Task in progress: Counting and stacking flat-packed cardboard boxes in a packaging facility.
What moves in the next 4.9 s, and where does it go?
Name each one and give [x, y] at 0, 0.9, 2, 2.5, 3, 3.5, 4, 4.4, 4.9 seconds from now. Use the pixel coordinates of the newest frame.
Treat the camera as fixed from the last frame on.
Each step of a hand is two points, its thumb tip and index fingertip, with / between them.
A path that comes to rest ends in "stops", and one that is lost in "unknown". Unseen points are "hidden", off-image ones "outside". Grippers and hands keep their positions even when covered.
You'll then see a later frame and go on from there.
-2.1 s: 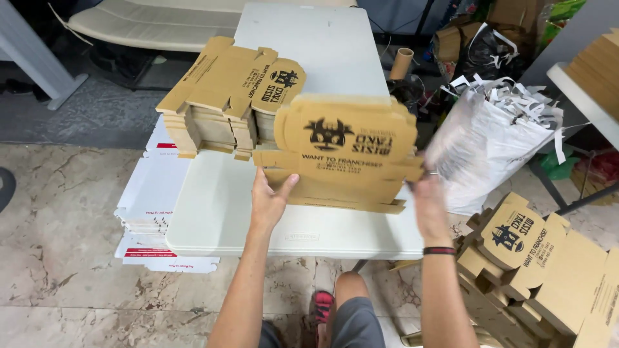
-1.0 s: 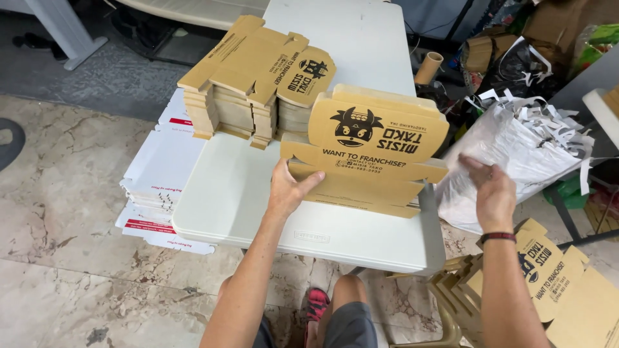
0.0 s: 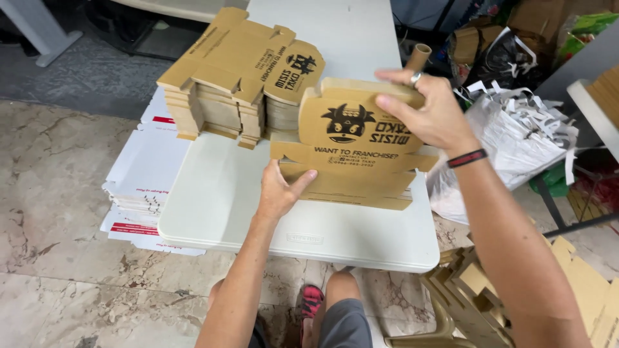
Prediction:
bundle of flat brown printed cardboard box blanks: [354, 149] [312, 230] outside outside outside outside outside outside outside
left hand: [313, 174]/[297, 159] [150, 289]/[178, 241] outside/[189, 339] outside/[191, 342] [216, 330]/[228, 334] [201, 337]/outside outside outside outside
right hand: [379, 99]/[377, 70] [350, 212]/[420, 173] [262, 329]/[276, 281] [241, 343]/[254, 309] outside/[249, 332] outside/[237, 346] outside outside/[282, 316] outside

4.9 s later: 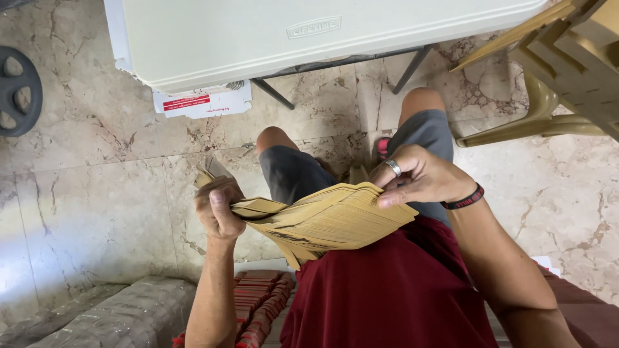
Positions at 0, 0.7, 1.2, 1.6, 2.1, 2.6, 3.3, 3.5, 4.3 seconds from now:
bundle of flat brown printed cardboard box blanks: [314, 217] [306, 220] [309, 214] [308, 214] [304, 216] stops
left hand: [214, 193]/[240, 214] [205, 207]/[235, 224] [210, 203]/[233, 220] [206, 208]/[228, 225] [207, 207]/[231, 224] [206, 213]/[229, 228] [209, 208]/[231, 224] stops
right hand: [375, 207]/[367, 202] [362, 198]/[354, 195] [371, 210]/[348, 191] [364, 197]/[338, 174] [364, 217]/[334, 193] [359, 214]/[336, 194] [361, 215]/[332, 194] [360, 230]/[333, 199] [360, 213]/[341, 196]

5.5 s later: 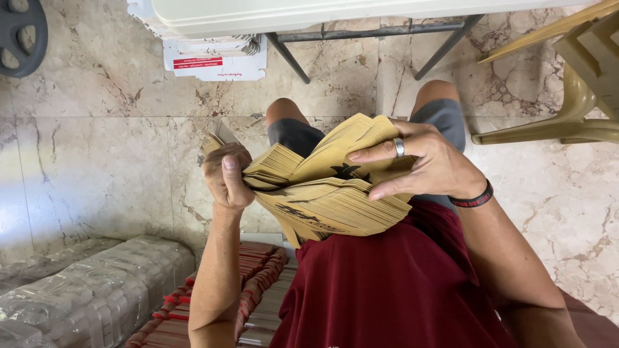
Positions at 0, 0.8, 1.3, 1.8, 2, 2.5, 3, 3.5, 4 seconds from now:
right hand: [371, 201]/[354, 159] [364, 204]/[348, 154] [367, 195]/[351, 152] [364, 177]/[344, 157] [358, 202]/[344, 158] [359, 187]/[348, 154] [354, 207]/[338, 164] [355, 193]/[342, 164] [349, 216]/[333, 169]

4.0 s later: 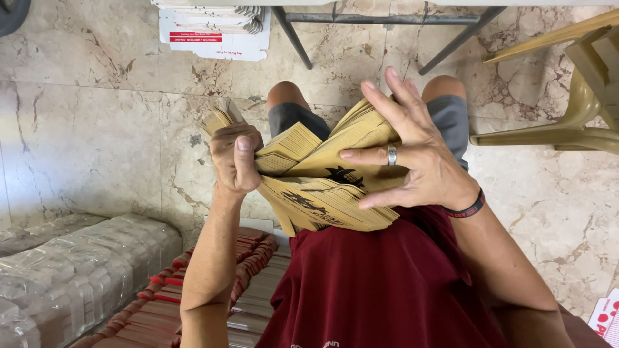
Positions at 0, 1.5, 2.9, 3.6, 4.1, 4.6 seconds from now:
left hand: [244, 138]/[247, 163] [246, 138]/[246, 164] [250, 142]/[250, 166] [250, 149]/[248, 171] stops
right hand: [355, 206]/[344, 155] [351, 197]/[340, 158] [350, 201]/[338, 167] [352, 202]/[340, 172] [348, 171]/[337, 167] [346, 207]/[335, 172]

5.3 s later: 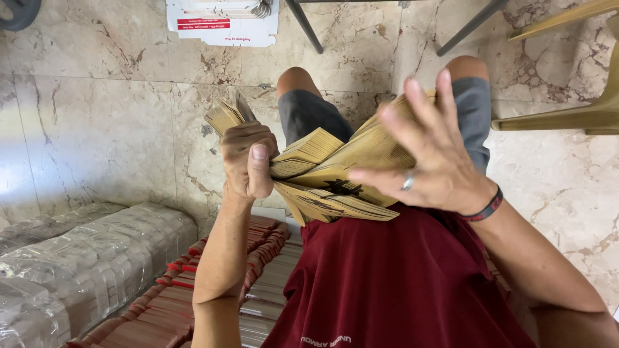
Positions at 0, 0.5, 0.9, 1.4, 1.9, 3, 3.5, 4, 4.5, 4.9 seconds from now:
bundle of flat brown printed cardboard box blanks: [327, 168] [330, 167] [331, 167] [334, 174] [335, 173] [336, 173] [335, 173] [336, 173] stops
left hand: [259, 145]/[261, 167] [263, 148]/[264, 168] [266, 151]/[265, 171] [270, 165]/[273, 181] [269, 164]/[274, 180] [270, 163]/[274, 178] stops
right hand: [356, 170]/[353, 157] [360, 220]/[343, 167] [362, 209]/[346, 171] [364, 213]/[352, 182] [365, 211]/[352, 182] [364, 200]/[352, 181] [362, 193]/[353, 181] [364, 194]/[353, 188] [366, 201]/[356, 187] [367, 205]/[358, 188]

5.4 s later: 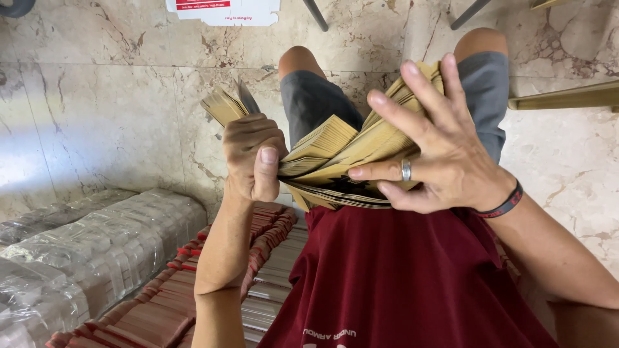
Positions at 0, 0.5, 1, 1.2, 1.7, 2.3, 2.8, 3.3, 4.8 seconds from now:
bundle of flat brown printed cardboard box blanks: [339, 159] [342, 156] [345, 164] [345, 167] [349, 166] [345, 163] [347, 165] [354, 182] [348, 111]
left hand: [269, 146]/[269, 166] [274, 147]/[272, 167] [277, 164]/[275, 179] [277, 166]/[275, 180] [277, 163]/[277, 177] [277, 158]/[277, 174] [280, 163]/[282, 177] [287, 188]/[286, 194] [288, 99]/[289, 100]
right hand: [369, 176]/[346, 168] [368, 197]/[353, 168] [372, 200]/[355, 178] [373, 199]/[356, 180] [367, 188]/[359, 179] [366, 219]/[350, 177] [367, 210]/[352, 180] [371, 214]/[357, 195] [420, 59]/[409, 57]

